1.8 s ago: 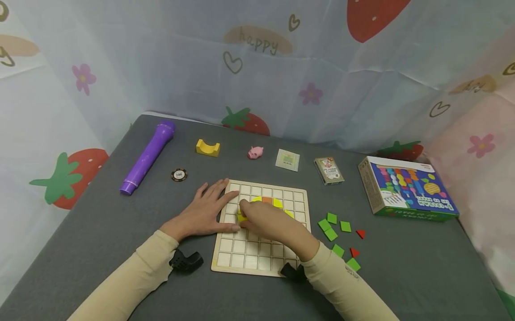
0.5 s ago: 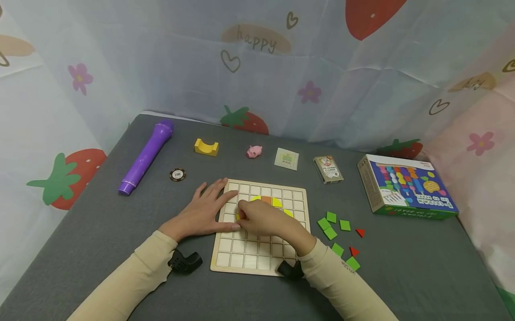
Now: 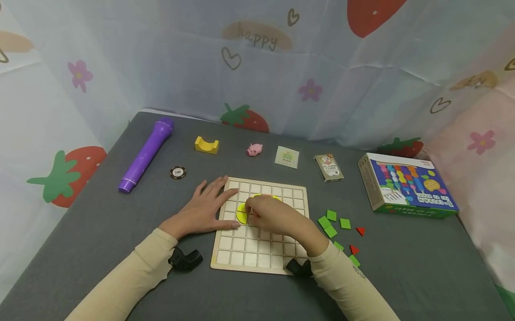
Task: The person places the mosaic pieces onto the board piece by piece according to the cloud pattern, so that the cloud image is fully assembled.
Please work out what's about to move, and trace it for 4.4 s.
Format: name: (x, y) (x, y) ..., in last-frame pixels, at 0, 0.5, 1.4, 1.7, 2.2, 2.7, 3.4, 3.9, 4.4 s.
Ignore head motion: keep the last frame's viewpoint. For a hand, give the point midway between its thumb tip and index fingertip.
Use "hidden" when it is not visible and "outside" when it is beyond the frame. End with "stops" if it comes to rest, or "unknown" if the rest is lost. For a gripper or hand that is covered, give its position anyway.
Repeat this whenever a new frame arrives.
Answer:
green square tile: (332, 215) (332, 215) (332, 215) (331, 215) (331, 214) (331, 212) (282, 205) (258, 210) (254, 209)
right hand: (247, 211) (244, 214) (320, 210) (327, 210) (324, 212) (323, 210) (280, 206) (257, 209) (254, 208)

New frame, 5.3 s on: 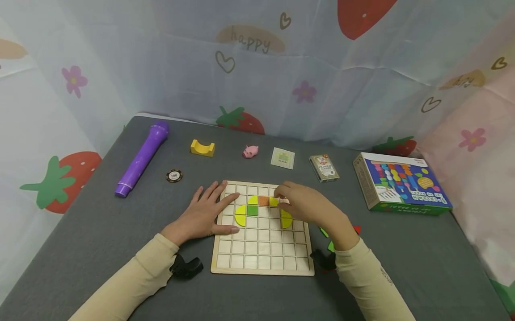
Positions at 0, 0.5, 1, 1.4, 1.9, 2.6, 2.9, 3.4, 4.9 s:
green square tile: hidden hidden (341, 222) (341, 221) (340, 220) (309, 204) (291, 203) (268, 210) (263, 210)
right hand: (272, 202) (315, 207) (333, 217) (334, 217) (332, 216) (302, 203) (287, 204) (266, 210) (293, 207)

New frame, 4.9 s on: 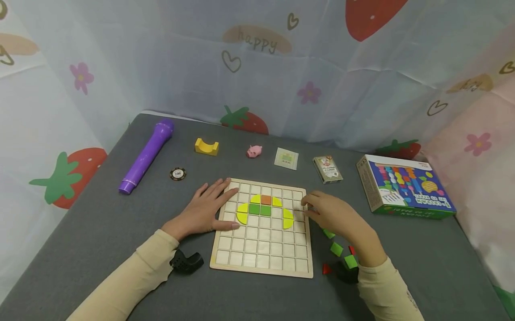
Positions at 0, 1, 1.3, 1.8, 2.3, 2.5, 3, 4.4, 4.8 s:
green square tile: (329, 235) (333, 228) (331, 223) (310, 214) (286, 210) (279, 211) stops
right hand: (296, 208) (321, 222) (322, 221) (302, 214) (281, 210) (276, 211) (273, 212) (315, 217) (313, 216)

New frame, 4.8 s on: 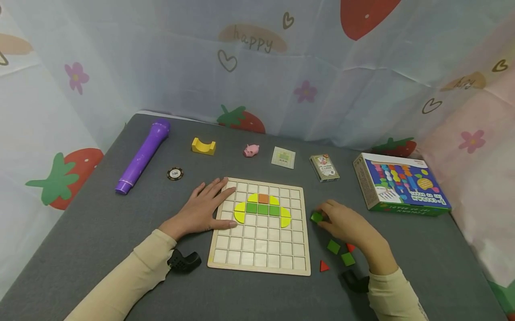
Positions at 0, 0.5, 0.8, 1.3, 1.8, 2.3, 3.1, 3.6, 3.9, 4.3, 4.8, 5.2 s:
green square tile: (317, 217) (297, 209) (277, 210) (257, 216) (250, 218) stops
green square tile: (348, 259) (348, 259) (348, 259) (348, 259) (348, 259) (348, 259) (348, 259) (348, 258) (338, 248) (326, 237) (316, 228) (281, 219)
green square tile: (333, 247) (333, 247) (333, 247) (333, 247) (333, 247) (333, 247) (333, 247) (333, 247) (330, 241) (317, 231) hidden hidden
right hand: (310, 214) (292, 209) (274, 210) (256, 217) (250, 218) (250, 218) (319, 223) (335, 248) (325, 243) (317, 235) (308, 226) (278, 220)

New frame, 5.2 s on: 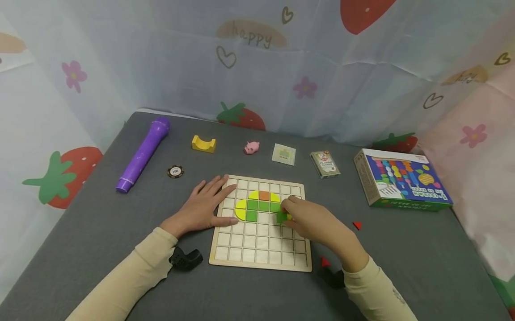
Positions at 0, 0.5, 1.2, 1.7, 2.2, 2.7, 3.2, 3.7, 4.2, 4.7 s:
green square tile: (282, 217) (266, 217) stops
green square tile: hidden hidden hidden hidden (317, 227) (315, 223) (284, 215) (275, 218) stops
right hand: (279, 217) (265, 217) (261, 217) (285, 212) (311, 222) (306, 219) (281, 217) (272, 219) (276, 216) (329, 211)

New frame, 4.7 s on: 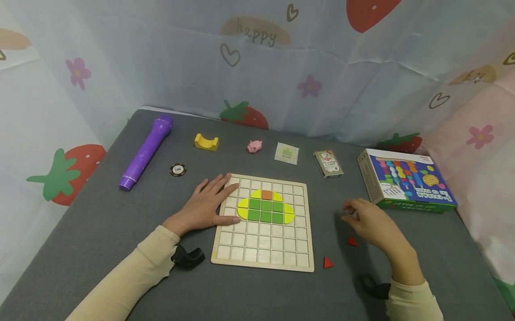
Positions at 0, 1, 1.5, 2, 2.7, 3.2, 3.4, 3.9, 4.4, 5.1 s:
red triangle tile: (360, 226) (357, 226) (333, 224) (284, 228) (278, 232) stops
right hand: (332, 211) (344, 224) (324, 222) (281, 221) (271, 229) (273, 227) (273, 228) (273, 226) (286, 217) (337, 233)

